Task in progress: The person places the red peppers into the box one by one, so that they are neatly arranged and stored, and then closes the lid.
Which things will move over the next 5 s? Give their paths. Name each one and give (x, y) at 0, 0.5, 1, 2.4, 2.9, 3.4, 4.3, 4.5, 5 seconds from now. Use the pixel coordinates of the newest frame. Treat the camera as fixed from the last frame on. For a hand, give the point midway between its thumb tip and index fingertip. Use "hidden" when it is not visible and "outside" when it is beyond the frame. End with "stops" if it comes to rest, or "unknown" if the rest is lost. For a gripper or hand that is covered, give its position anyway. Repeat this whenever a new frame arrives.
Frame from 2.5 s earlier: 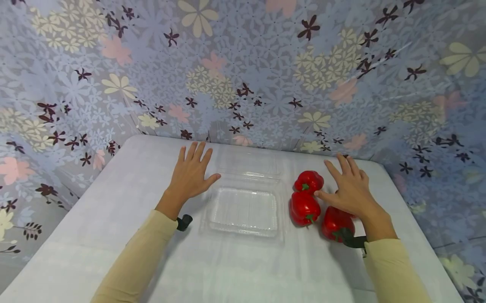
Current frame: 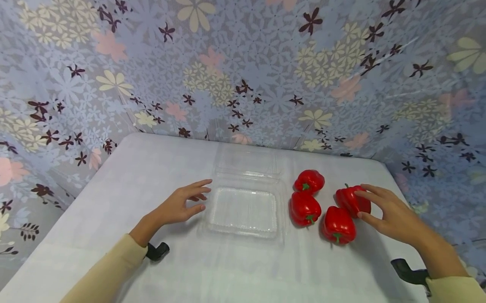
red bell pepper: (353, 201) (353, 201) (353, 201) (353, 199) (355, 197) (356, 187) (342, 174) (339, 175) (333, 173)

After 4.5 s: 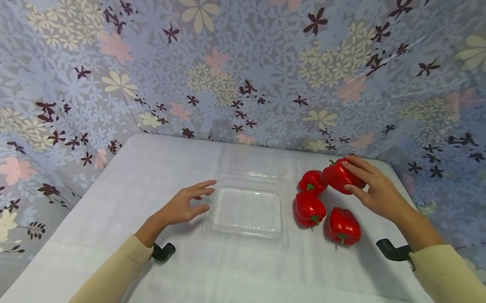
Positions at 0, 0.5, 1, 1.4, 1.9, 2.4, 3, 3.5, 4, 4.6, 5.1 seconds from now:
red bell pepper: (344, 176) (338, 174) (321, 174) (313, 177) (296, 177) (274, 187) (260, 190) (251, 190) (244, 192) (236, 192) (235, 193)
right hand: (348, 177) (342, 175) (326, 175) (317, 178) (300, 179) (277, 188) (263, 193) (252, 194) (245, 197) (237, 194) unknown

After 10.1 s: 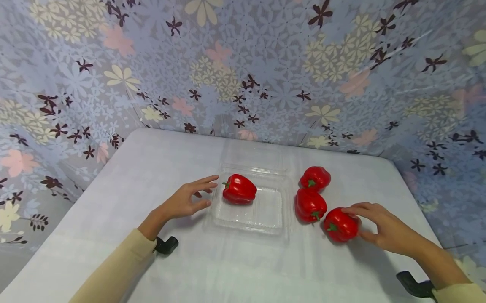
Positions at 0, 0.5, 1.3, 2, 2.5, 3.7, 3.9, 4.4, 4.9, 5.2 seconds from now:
red bell pepper: (341, 225) (342, 226) (346, 228) (345, 227) (344, 227) (360, 220) (363, 214) (361, 199) (342, 188) (329, 185)
right hand: (353, 223) (350, 225) (347, 227) (344, 230) (345, 230) (359, 224) (362, 219) (360, 203) (341, 193) (331, 191)

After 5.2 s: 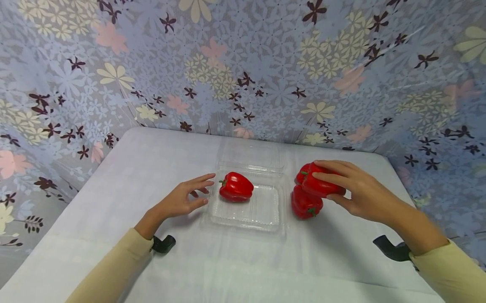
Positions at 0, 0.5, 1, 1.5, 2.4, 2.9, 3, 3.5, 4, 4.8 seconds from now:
red bell pepper: (323, 181) (310, 184) (294, 187) (260, 196) (235, 202) (232, 205) stops
right hand: (326, 187) (312, 190) (295, 194) (262, 202) (239, 206) (235, 208) (235, 208) (235, 206) stops

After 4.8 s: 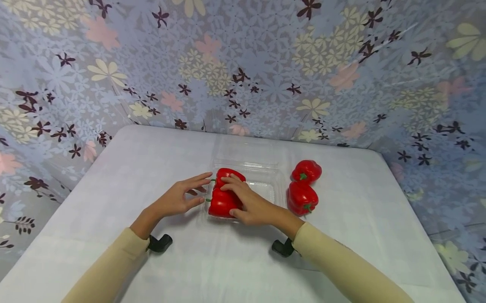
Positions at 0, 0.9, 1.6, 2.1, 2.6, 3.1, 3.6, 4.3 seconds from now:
red bell pepper: (302, 198) (302, 198) (302, 198) (302, 198) (307, 203) stops
right hand: (233, 201) (258, 189) (314, 192) (312, 198) (314, 203) (314, 202) (314, 205) (314, 208)

